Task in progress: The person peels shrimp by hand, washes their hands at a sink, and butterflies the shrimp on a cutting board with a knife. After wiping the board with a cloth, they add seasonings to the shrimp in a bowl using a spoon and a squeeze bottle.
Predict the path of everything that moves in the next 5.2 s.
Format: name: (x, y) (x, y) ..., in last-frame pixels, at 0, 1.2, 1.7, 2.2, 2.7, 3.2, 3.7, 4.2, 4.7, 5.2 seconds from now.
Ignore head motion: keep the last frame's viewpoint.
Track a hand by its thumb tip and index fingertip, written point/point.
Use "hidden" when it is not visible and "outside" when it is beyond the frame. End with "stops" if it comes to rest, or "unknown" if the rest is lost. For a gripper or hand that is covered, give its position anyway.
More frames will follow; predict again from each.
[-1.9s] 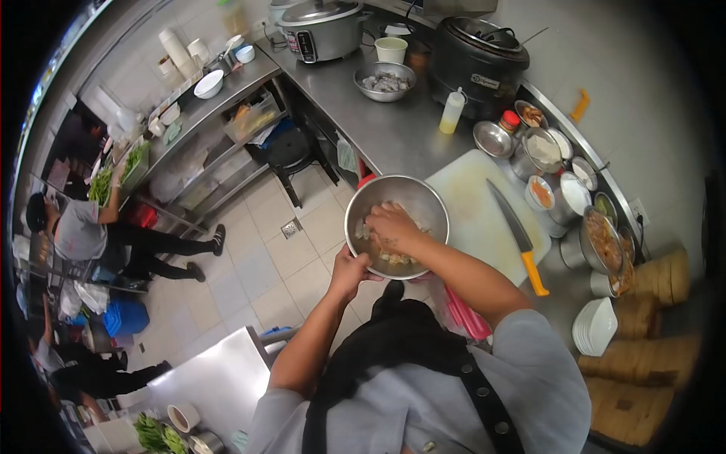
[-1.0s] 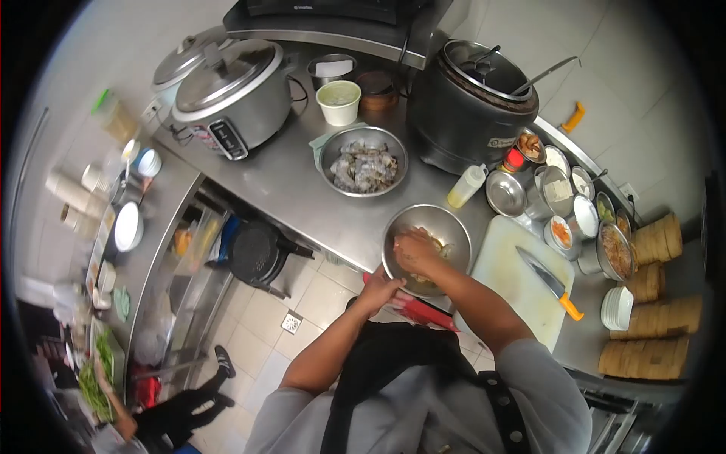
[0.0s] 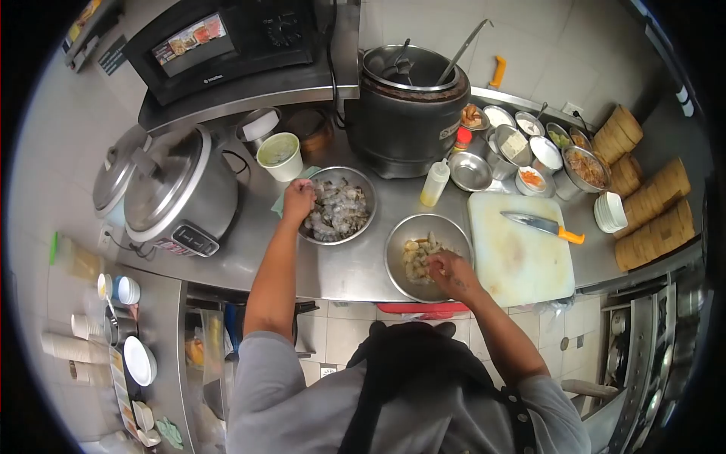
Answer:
raw shrimp: hidden (542, 321) (576, 332) (574, 316) (571, 276) (585, 290) (638, 329) (661, 335) (672, 313) (678, 261)
left hand: (310, 185)/(311, 180) (545, 322)/(542, 323) (581, 333)/(582, 329) (578, 316)/(581, 312) (574, 276)/(572, 272) (589, 284)/(585, 282) (638, 329)/(638, 326) (660, 335)/(660, 334) (674, 314)/(673, 312) (679, 263)/(678, 261)
right hand: (430, 267)/(431, 261) (545, 327)/(549, 327) (581, 333)/(578, 332) (578, 313)/(575, 315) (585, 336)/(581, 339) (606, 300)/(600, 297) (639, 336)/(636, 336) (663, 336)/(660, 337) (671, 317)/(669, 319) (675, 259)/(674, 262)

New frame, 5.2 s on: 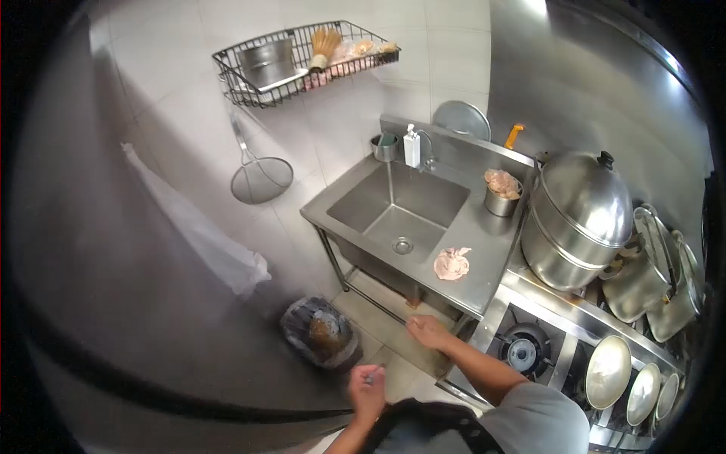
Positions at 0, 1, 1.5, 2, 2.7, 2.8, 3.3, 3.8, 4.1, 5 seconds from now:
raw shrimp: (372, 376) hidden hidden hidden hidden hidden (332, 345) (342, 361) outside hidden
chrome faucet handle: (430, 166) (430, 166) (430, 164) (429, 162) (429, 163) (429, 165) (416, 156) hidden hidden hidden
left hand: (388, 368)/(380, 366) (331, 322)/(330, 324) unknown
right hand: (407, 326)/(413, 329) (429, 180)/(426, 178) unknown

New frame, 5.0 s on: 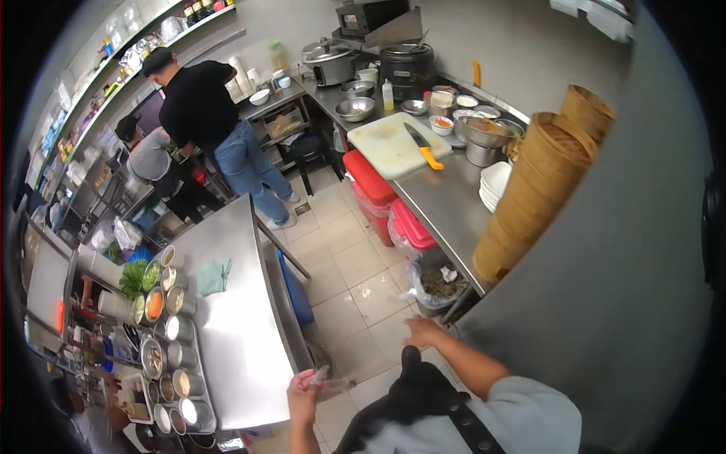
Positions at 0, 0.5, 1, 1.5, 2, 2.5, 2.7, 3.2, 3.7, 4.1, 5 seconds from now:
orange-handled chef's knife: (422, 144) (422, 144) (422, 144) (422, 145) (400, 148) (393, 156) (392, 155) (388, 154) (387, 164) (401, 146) (418, 148)
raw shrimp: (316, 377) (270, 319) (305, 169) (378, 129) (378, 130) (378, 129) (377, 131) (371, 132) (371, 133) (378, 132) (352, 88)
left hand: (319, 381)/(313, 371) (275, 317)/(268, 312) (303, 173)/(306, 165) (373, 132)/(380, 128) (374, 135)/(377, 131) (374, 135)/(376, 131) (374, 137)/(374, 132) (369, 135)/(369, 132) (368, 134)/(367, 130) (378, 135)/(382, 131) (352, 84)/(354, 82)
right hand: (401, 339)/(405, 322) (364, 243)/(368, 237) (384, 163)/(390, 158) (422, 148)/(426, 140) (398, 137)/(404, 141) (386, 143)/(391, 146) (388, 143)/(393, 147) (383, 135)/(388, 138) (383, 145)/(387, 150) (387, 124)/(390, 132) (393, 122)/(393, 128)

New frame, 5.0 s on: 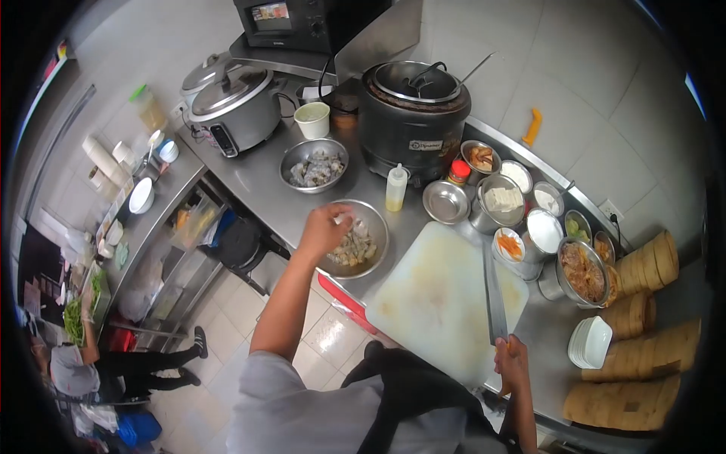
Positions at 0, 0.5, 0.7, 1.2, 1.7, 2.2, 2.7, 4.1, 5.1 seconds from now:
orange-handled chef's knife: (497, 316) (499, 339) (492, 332) (483, 308) (483, 308) (483, 308) (483, 308) (483, 308) (467, 351)
raw shrimp: hidden hidden hidden (439, 293) (429, 362) (404, 362) (409, 354) (454, 317) (452, 317)
left hand: (348, 213)/(348, 204) (313, 170)/(306, 167) (321, 163)/(310, 159) (437, 285)/(436, 284) (432, 351)/(429, 351) (411, 357)/(410, 355) (414, 353)/(412, 349) (452, 325)/(459, 305) (442, 328)/(448, 320)
right hand: (500, 336)/(502, 349) (496, 358)/(500, 364) (493, 352)/(500, 349) (472, 321)/(481, 304) (436, 362)/(442, 355) (414, 359)/(420, 357) (425, 346)/(419, 350) (497, 416)/(507, 415) (488, 377)/(493, 376)

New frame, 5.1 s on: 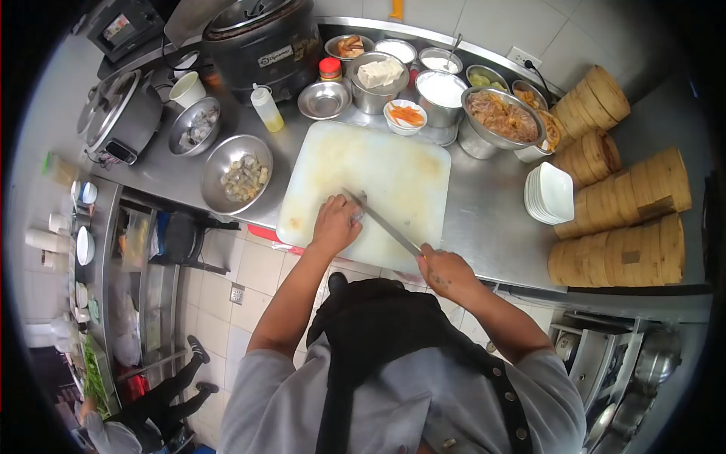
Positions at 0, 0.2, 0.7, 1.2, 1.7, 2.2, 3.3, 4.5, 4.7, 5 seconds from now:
orange-handled chef's knife: (400, 237) (406, 248) (389, 224) (395, 244) (386, 225) (439, 199) (429, 221) (403, 200) stops
raw shrimp: (358, 204) (357, 205) (346, 217) (345, 211) (321, 216) (349, 193) hidden hidden hidden hidden
raw shrimp: hidden hidden hidden hidden hidden hidden hidden (431, 268) (448, 273) (462, 272)
left hand: (353, 219)/(355, 208) (353, 219)/(355, 209) (347, 224)/(344, 215) (343, 224)/(338, 218) (329, 214)/(322, 207) (353, 210)/(357, 201) (196, 128)/(200, 119) (432, 264)/(438, 258) (452, 272)/(457, 267) (465, 276)/(467, 271)
right hand: (423, 255)/(430, 253) (425, 266)/(433, 265) (403, 242)/(408, 241) (410, 258)/(416, 257) (394, 237)/(396, 246) (438, 225)/(436, 232) (418, 241)/(423, 258) (444, 263)/(428, 271) (461, 271)/(449, 276) (473, 283)/(459, 288)

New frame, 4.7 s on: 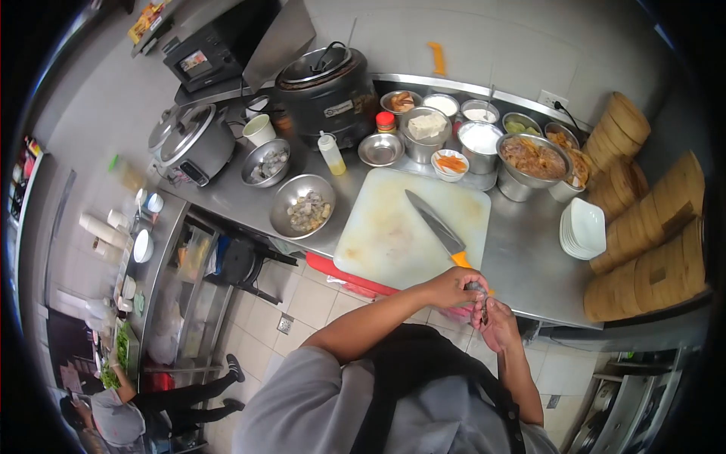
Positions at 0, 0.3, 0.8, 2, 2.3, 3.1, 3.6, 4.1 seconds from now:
orange-handled chef's knife: (447, 236) (447, 236) (447, 236) (437, 282) (434, 284) (433, 285) (431, 269) (484, 251)
raw shrimp: (479, 296) (491, 296) (441, 251) (405, 247) (403, 248) (397, 249) (378, 250) (403, 233)
left hand: (481, 294)/(486, 290) (494, 299)/(497, 296) (447, 250)/(449, 245) (403, 260)/(405, 250) (401, 260)/(403, 251) (393, 260)/(390, 254) (385, 248)/(381, 237) (407, 249)/(407, 242)
right hand: (491, 295)/(479, 299) (501, 306)/(489, 312) (503, 342)/(498, 347) (451, 300)/(460, 301) (442, 299)/(448, 298) (441, 298)/(450, 296) (436, 277)/(439, 285) (477, 268)/(477, 277)

